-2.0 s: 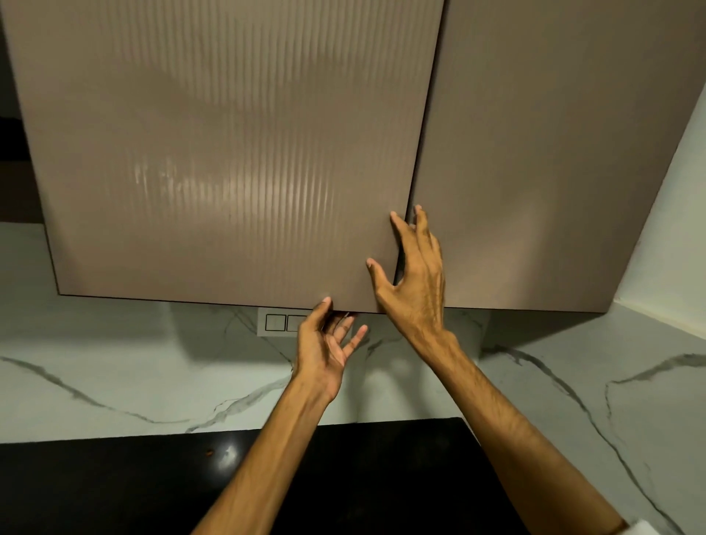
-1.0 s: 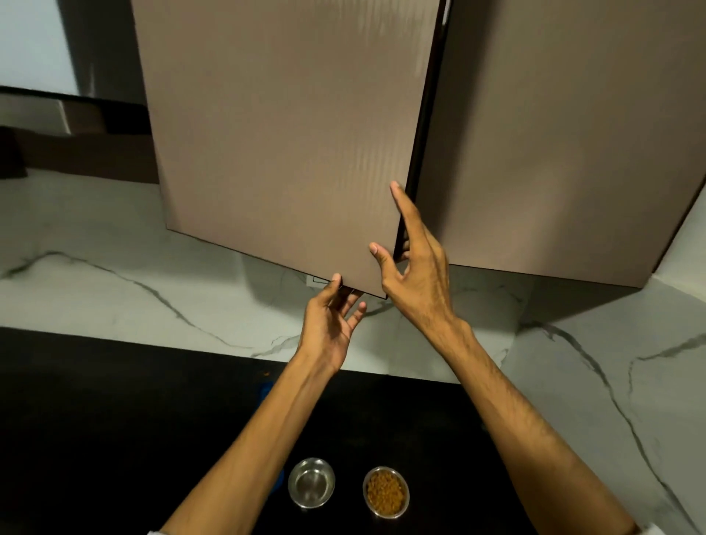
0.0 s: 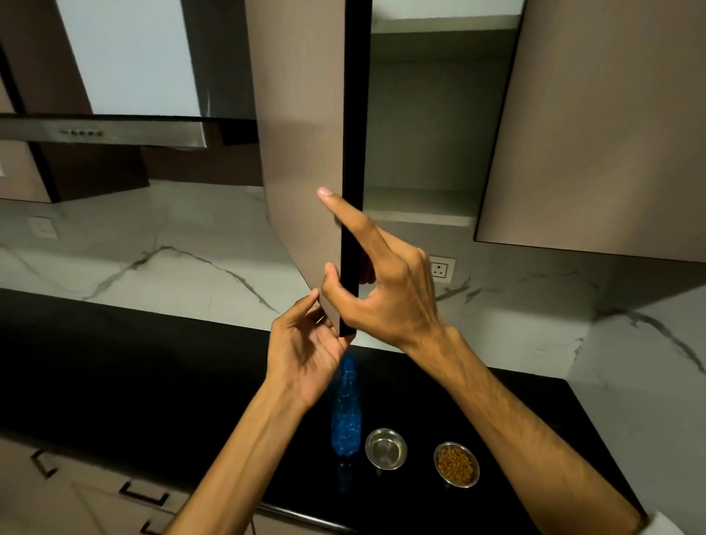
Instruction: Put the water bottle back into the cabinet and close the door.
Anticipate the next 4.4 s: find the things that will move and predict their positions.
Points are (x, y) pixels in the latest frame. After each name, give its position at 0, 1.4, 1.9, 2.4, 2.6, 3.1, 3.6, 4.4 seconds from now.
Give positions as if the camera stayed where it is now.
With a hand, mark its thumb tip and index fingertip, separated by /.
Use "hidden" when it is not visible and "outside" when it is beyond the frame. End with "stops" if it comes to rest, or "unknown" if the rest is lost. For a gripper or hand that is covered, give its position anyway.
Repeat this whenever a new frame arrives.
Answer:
brown ribbed cabinet door: (309, 116) (191, 92) (173, 186) stops
right hand: (335, 260)/(342, 188) (23, 294)/(11, 206) (89, 294)/(90, 228) (249, 299)/(267, 262) (305, 311)/(321, 286) (349, 380)/(362, 357) (337, 431)/(351, 396) (339, 426)/(349, 398)

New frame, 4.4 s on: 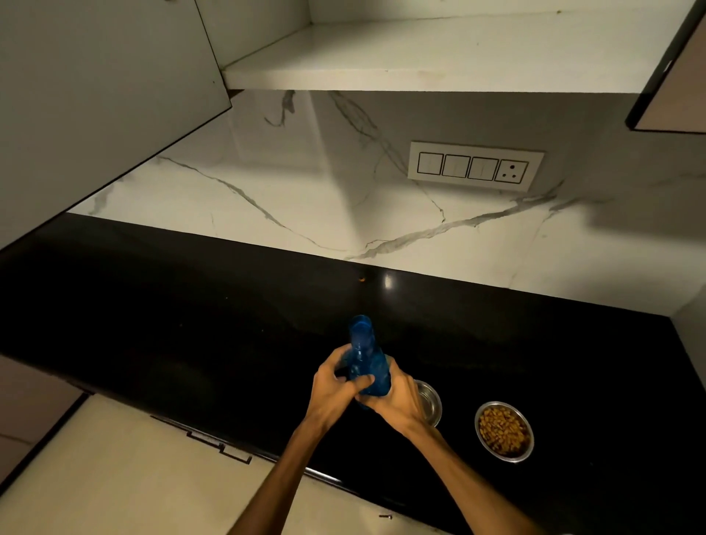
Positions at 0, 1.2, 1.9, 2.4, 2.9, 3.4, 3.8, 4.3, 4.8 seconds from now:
blue plastic water bottle: (366, 359) (367, 228) outside outside outside outside outside outside outside
left hand: (369, 381)/(357, 349) (349, 241)/(341, 199) outside outside outside outside outside outside outside
right hand: (357, 397)/(371, 357) (332, 290)/(376, 235) (292, 61)/outside outside outside outside outside outside outside

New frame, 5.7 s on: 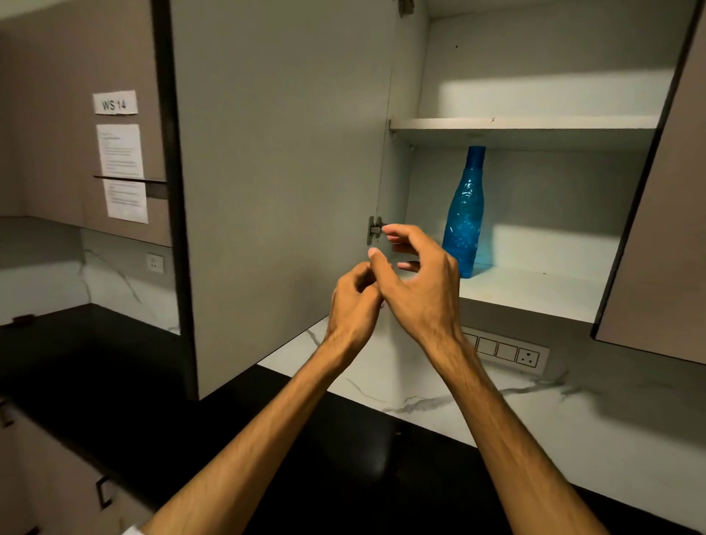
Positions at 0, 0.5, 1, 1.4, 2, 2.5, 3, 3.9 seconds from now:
brown ribbed cabinet door: (281, 154) (281, 154) (281, 154) (306, 126) (343, 141) (420, 155) (482, 155) (494, 175)
left hand: (386, 272)/(401, 268) (301, 302)/(317, 316) (160, 347)/(166, 336) (210, 333)/(203, 317) (309, 349)/(290, 336) (452, 376)/(405, 349) (587, 377)/(533, 350) (618, 336)/(584, 326)
right hand: (376, 247)/(389, 224) (206, 236)/(249, 186) (147, 234)/(216, 149) (177, 242)/(230, 151) (267, 256)/(327, 161) (423, 257)/(486, 172) (562, 264)/(652, 187) (621, 257)/(658, 219)

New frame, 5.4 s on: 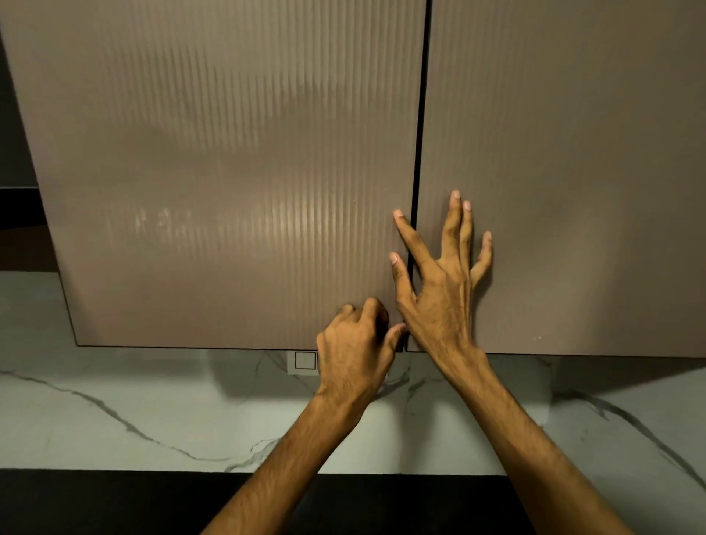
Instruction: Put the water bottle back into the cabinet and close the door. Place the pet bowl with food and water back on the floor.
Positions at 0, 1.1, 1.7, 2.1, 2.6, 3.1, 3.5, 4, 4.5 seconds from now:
brown ribbed cabinet door: (232, 160) (228, 172) (219, 191) (219, 191) (219, 191) (219, 191) (219, 191) (219, 191) hidden
left hand: (402, 325)/(377, 320) (400, 327)/(377, 321) (407, 337)/(379, 323) (405, 368)/(377, 346) (395, 443)/(364, 415) (372, 529)/(350, 503) outside outside outside
right hand: (397, 250)/(411, 207) (399, 253)/(410, 209) (398, 283)/(411, 233) (395, 323)/(410, 273) (399, 416)/(420, 359) outside/(426, 487) outside outside outside

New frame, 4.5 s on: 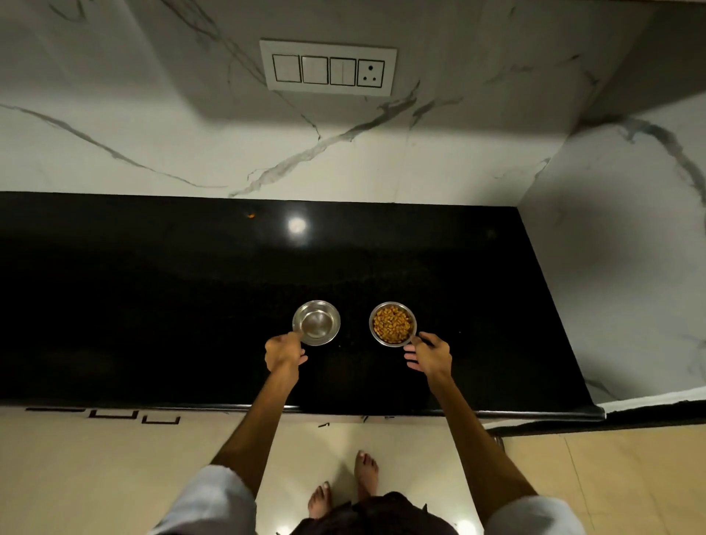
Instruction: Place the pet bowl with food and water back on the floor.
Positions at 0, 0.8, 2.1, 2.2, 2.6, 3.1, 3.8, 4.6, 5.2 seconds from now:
steel bowl of water: (317, 323) (317, 323) (344, 337) (348, 342) (368, 370) (413, 430) (520, 490) outside outside
steel bowl of pet kibble: (393, 324) (392, 322) (425, 353) (430, 363) (458, 418) (504, 515) outside outside outside
left hand: (297, 335)/(295, 339) (306, 341)/(304, 340) (326, 351)/(323, 348) (329, 355)/(327, 352) (344, 380)/(342, 373) (384, 432)/(383, 427) (491, 483)/(488, 482) outside outside
right hand: (415, 340)/(420, 335) (408, 335)/(412, 328) (440, 375)/(445, 367) (444, 385)/(449, 377) (469, 445)/(478, 435) outside outside outside outside

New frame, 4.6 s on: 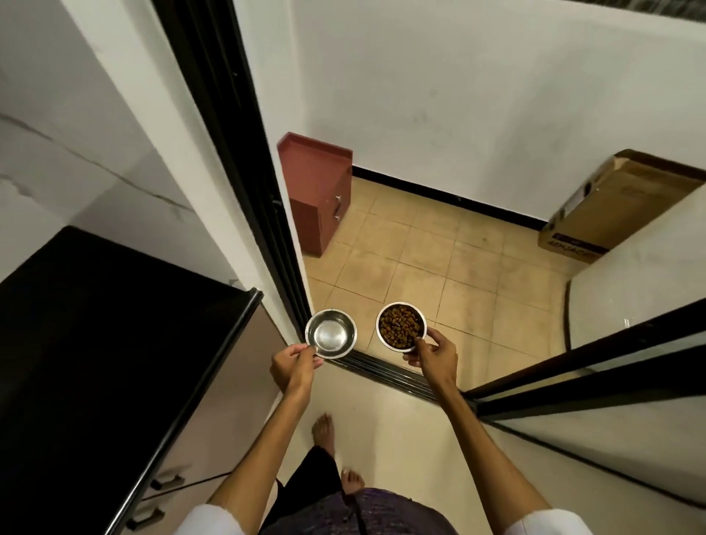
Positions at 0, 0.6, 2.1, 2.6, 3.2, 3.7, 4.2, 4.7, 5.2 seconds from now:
steel bowl of water: (331, 334) (366, 292) (384, 285) (382, 296) (380, 310) (382, 326) (383, 330) stops
steel bowl of pet kibble: (402, 327) (431, 302) (426, 301) (420, 313) (415, 327) (410, 337) (409, 342) stops
left hand: (313, 349)/(313, 349) (347, 299)/(345, 299) (372, 290)/(368, 290) (372, 300)/(368, 299) (371, 312)/(369, 312) (374, 328)/(373, 328) (375, 333)/(374, 332) stops
right hand: (420, 340)/(423, 328) (444, 316)/(447, 308) (436, 308)/(441, 302) (428, 320)/(432, 315) (422, 333)/(426, 328) (417, 343)/(419, 339) (415, 347)/(418, 343) stops

